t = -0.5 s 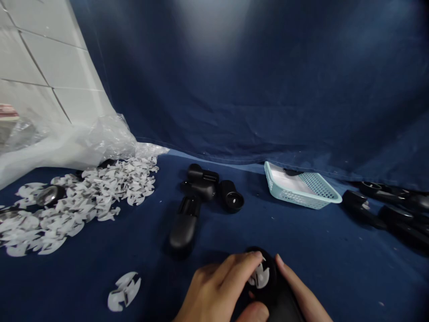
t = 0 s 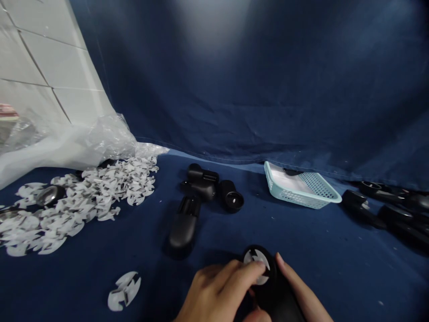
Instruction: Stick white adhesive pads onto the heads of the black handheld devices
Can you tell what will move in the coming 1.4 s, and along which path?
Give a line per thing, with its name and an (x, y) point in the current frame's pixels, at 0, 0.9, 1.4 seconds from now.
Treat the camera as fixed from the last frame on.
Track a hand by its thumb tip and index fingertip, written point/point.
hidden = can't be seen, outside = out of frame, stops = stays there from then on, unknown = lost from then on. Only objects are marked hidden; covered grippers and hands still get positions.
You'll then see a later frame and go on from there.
right hand: (268, 251)/(261, 300) (270, 253)/(257, 286) (268, 252)/(263, 301)

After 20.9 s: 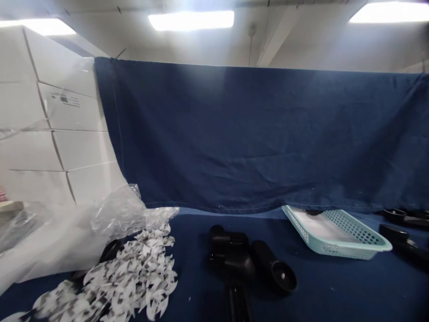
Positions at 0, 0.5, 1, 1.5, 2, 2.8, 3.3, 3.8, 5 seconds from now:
black handheld device: (238, 306) (238, 306) (230, 317) outside outside outside outside outside outside

